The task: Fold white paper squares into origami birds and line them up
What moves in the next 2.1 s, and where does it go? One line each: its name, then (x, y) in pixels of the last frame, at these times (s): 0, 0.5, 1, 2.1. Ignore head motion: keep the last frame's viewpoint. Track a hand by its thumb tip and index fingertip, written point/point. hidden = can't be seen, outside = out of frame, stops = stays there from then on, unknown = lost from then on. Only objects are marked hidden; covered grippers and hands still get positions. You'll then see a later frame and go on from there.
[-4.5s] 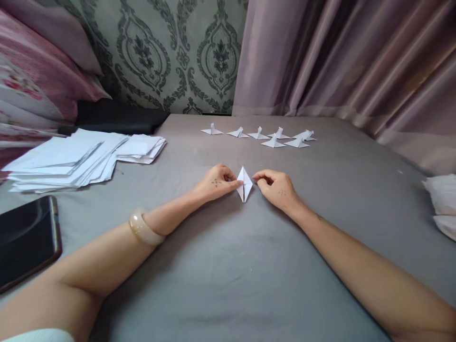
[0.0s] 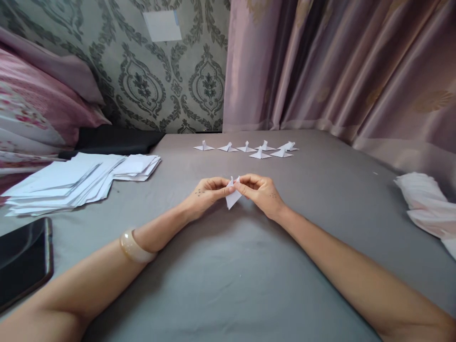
left hand: (235, 189)/(235, 190) (237, 188)/(234, 191) (240, 193)/(234, 195) (230, 191)/(229, 182)

